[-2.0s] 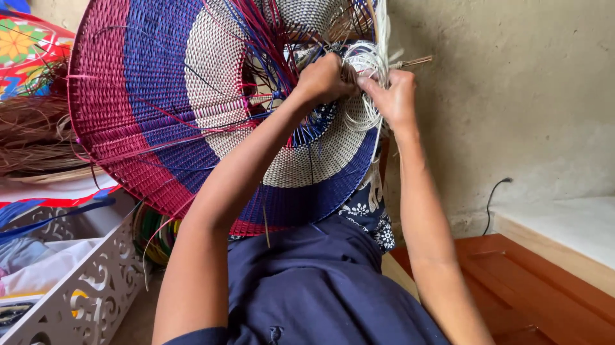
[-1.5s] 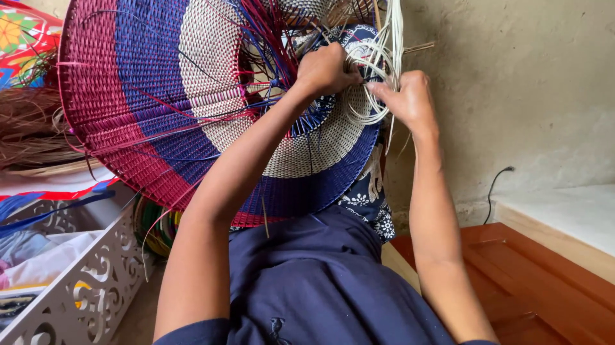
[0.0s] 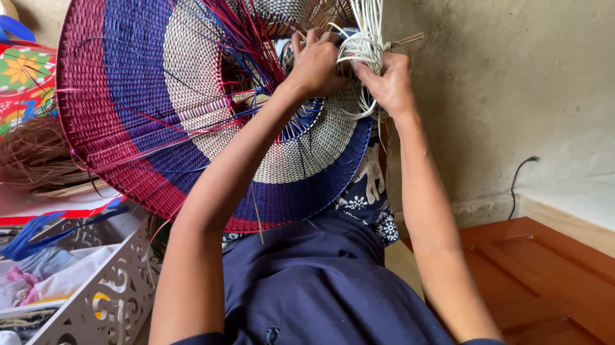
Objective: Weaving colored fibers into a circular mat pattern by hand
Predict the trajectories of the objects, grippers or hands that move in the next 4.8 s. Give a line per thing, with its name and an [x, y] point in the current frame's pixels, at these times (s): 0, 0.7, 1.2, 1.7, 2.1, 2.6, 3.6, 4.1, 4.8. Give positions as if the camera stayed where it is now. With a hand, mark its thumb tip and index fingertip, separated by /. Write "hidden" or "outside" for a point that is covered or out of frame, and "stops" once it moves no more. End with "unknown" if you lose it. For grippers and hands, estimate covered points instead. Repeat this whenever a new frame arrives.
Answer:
bundle of white fiber strands: [369, 48] [371, 54] [370, 54] [378, 52] [381, 54] [362, 60] [363, 52] [365, 57] [360, 56]
left hand: [340, 80]/[334, 70] [341, 75]/[354, 65] [356, 69]/[349, 52] [346, 77]/[331, 54] [351, 78]/[340, 59] [346, 78]/[336, 68] [346, 89]/[341, 66] [345, 80]/[334, 49] [354, 97]/[343, 62]
right hand: [359, 67]/[360, 63] [350, 73]/[354, 74] [365, 69]/[358, 63] [363, 63]/[365, 61] [359, 75]/[364, 65] [364, 93]/[362, 95] [349, 69]/[342, 61] [351, 75]/[354, 65] [361, 54]/[372, 66]

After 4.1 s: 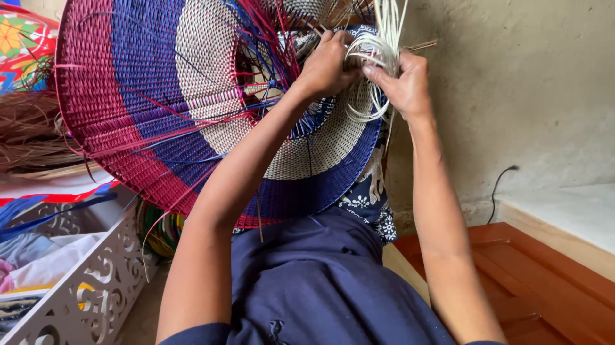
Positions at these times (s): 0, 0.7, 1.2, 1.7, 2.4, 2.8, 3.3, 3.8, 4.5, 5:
bundle of white fiber strands: [382, 53] [378, 51] [396, 61] [394, 55] [383, 67] [403, 53] [393, 68] [392, 55] [394, 62] [394, 64]
left hand: [356, 76]/[347, 43] [364, 93]/[356, 57] [367, 80]/[350, 55] [368, 82]/[353, 57] [366, 76]/[354, 62] [369, 81]/[357, 65] [364, 80]/[352, 65] [358, 84]/[355, 61] [366, 79]/[358, 58] [364, 64]/[364, 67]
right hand: [367, 70]/[371, 60] [379, 49]/[389, 62] [382, 81]/[384, 72] [375, 73]/[374, 65] [382, 98]/[385, 106] [401, 40]/[399, 51] [371, 97]/[376, 89] [382, 66]/[376, 67] [387, 72]/[391, 54] [391, 56]/[401, 60]

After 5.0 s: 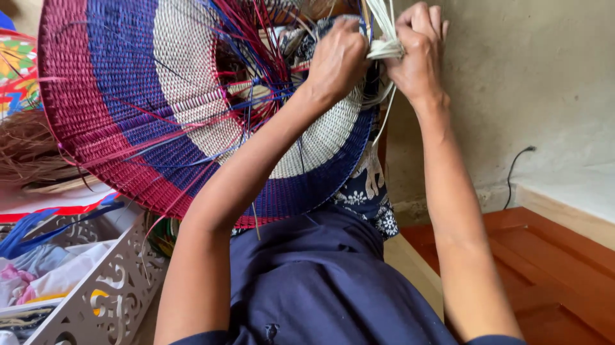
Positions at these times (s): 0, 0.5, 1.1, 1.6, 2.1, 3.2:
bundle of white fiber strands: [386, 46] [398, 38] [394, 37] [398, 49] [398, 30] [396, 39]
left hand: [355, 49]/[356, 52] [371, 68]/[357, 52] [363, 60]/[358, 47] [365, 63]/[357, 51] [368, 64]/[357, 49] [372, 65]/[365, 45]
right hand: [382, 37]/[393, 41] [387, 33]/[392, 31] [386, 43]/[386, 35] [389, 67]/[390, 64] [395, 34]/[390, 22] [391, 49]/[383, 48]

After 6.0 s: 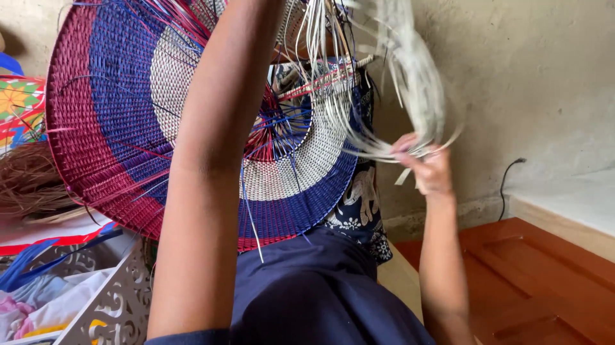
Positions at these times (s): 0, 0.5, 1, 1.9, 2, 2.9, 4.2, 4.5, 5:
round striped woven mat: [240, 120] hidden hidden [196, 131] [194, 131] [202, 130] [192, 133] [196, 133] [195, 129]
bundle of white fiber strands: [418, 96] [430, 140] [345, 98] [328, 43] [325, 43] [330, 53] [324, 96] [324, 96] [326, 73]
right hand: [395, 159]/[401, 153] [412, 190]/[408, 196] [422, 166]/[429, 160] [299, 89]/[301, 88] [296, 82]/[299, 81] [309, 96]/[304, 90] [332, 158]/[330, 154] [348, 133]/[349, 143] [334, 137]/[340, 144]

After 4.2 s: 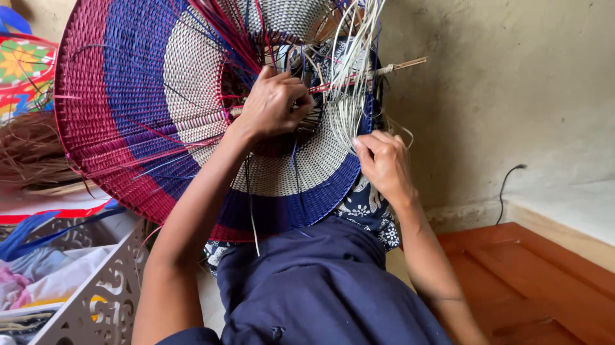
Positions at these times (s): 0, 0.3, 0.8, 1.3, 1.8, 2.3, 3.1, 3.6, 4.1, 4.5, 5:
round striped woven mat: [223, 110] [227, 110] [232, 103] [234, 94] [223, 100] [226, 103] [240, 101] [236, 102] [235, 101] stops
bundle of white fiber strands: [351, 81] [351, 81] [356, 59] [339, 89] [350, 96] [355, 101] [350, 100] [349, 97] [354, 94] stops
left hand: [303, 106]/[302, 107] [313, 107]/[305, 104] [384, 76]/[375, 76] [362, 77]/[362, 64] [357, 73]/[358, 64] [363, 82]/[352, 68] [363, 80]/[352, 73] [358, 82]/[354, 65] [362, 78]/[355, 67] [358, 83]/[362, 72] [361, 83]/[355, 77]
right hand: [357, 142]/[356, 139] [378, 117]/[376, 128] [362, 121]/[367, 129] [364, 122]/[366, 129] [386, 98]/[382, 94] [380, 87]/[375, 82] [378, 90]/[377, 87] [384, 90]/[379, 80] [385, 86]/[382, 89] [382, 89]/[378, 79] [380, 87]/[376, 89]

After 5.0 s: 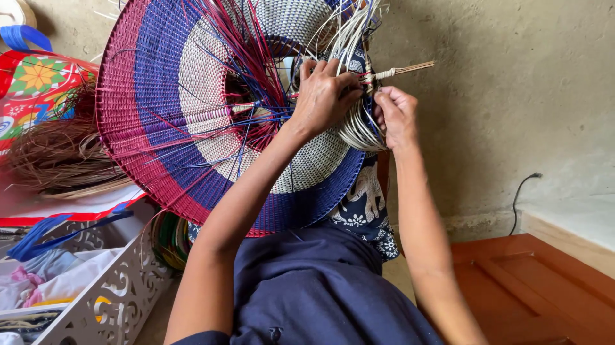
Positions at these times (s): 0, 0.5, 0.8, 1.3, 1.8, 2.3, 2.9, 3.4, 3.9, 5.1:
bundle of white fiber strands: [356, 101] [354, 54] [355, 53] [353, 54] [351, 58] [350, 59] [349, 57] [349, 53] [347, 54] [354, 58]
right hand: [378, 95]/[374, 97] [378, 98]/[376, 88] [379, 90]/[377, 92] [377, 103]/[373, 96] [379, 102]/[372, 92] [397, 90]/[395, 85] [379, 109]/[370, 94] [369, 101]/[366, 89] [370, 102]/[364, 92] [392, 91]/[385, 96]

